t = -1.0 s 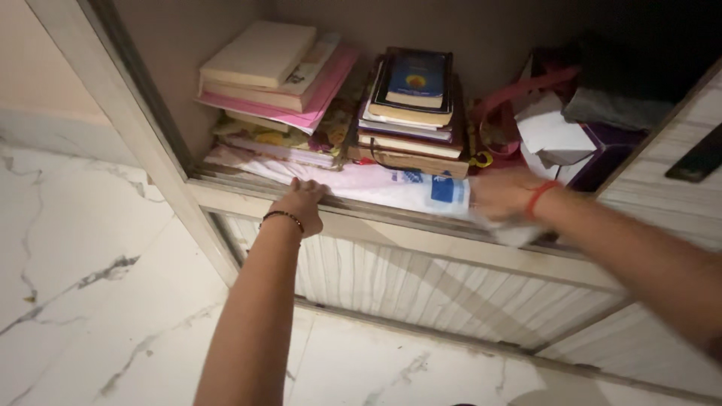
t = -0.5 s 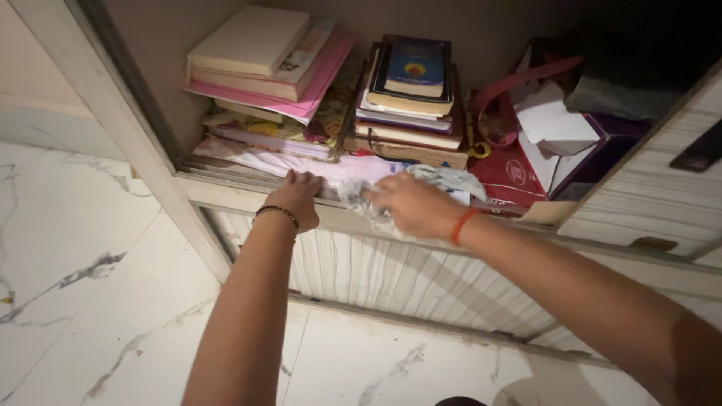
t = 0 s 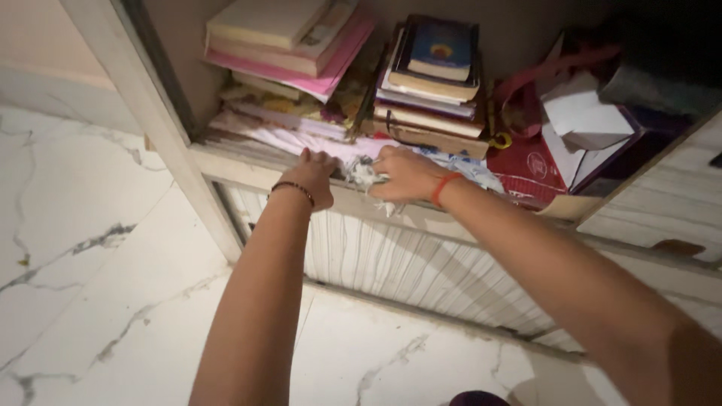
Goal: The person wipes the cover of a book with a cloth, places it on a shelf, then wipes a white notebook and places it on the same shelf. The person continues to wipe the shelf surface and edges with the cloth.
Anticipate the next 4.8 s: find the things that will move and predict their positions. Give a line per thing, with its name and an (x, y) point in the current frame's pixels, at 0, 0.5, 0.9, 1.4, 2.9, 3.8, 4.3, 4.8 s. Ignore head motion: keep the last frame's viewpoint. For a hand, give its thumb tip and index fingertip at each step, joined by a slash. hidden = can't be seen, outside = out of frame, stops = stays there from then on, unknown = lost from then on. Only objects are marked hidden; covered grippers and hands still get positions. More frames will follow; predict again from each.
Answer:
light grey wiping cloth: (384, 180) (511, 160) (420, 150) (547, 180) (345, 104) (451, 262) (342, 160) (456, 287)
left hand: (318, 191)/(336, 161) (318, 189)/(335, 159) (315, 187)/(333, 164) (316, 190)/(335, 164) (235, 158)/(247, 155) (233, 166)/(257, 140) (219, 174)/(251, 136) (234, 186)/(246, 128)
right hand: (378, 191)/(376, 173) (500, 147)/(509, 145) (368, 165)/(335, 149) (496, 151)/(496, 150) (362, 134)/(348, 101) (446, 217)/(475, 225) (378, 176)/(370, 146) (455, 263)/(468, 259)

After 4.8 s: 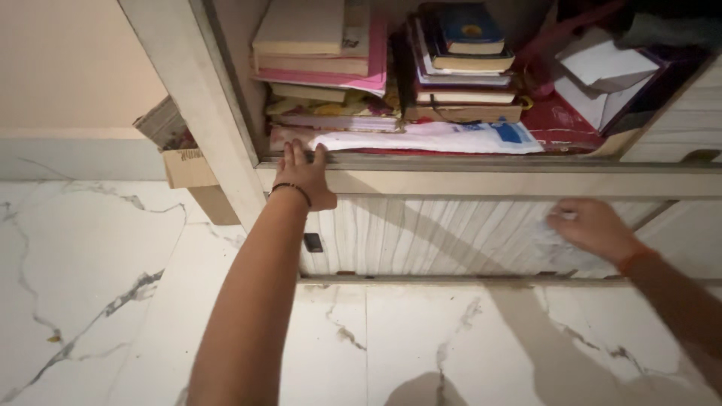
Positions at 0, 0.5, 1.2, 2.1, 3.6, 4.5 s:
light grey wiping cloth: (562, 244) (577, 137) (521, 201) (543, 323) (549, 316) (549, 316)
left hand: (321, 200)/(317, 142) (357, 169)/(362, 134) (357, 217)/(378, 175) (365, 254)/(360, 249) (331, 218)/(341, 158) (345, 205)/(350, 166)
right hand: (548, 224)/(553, 219) (598, 138)/(601, 113) (526, 231)/(512, 219) (571, 320)/(572, 314) (503, 217)/(522, 161) (531, 189)/(524, 164)

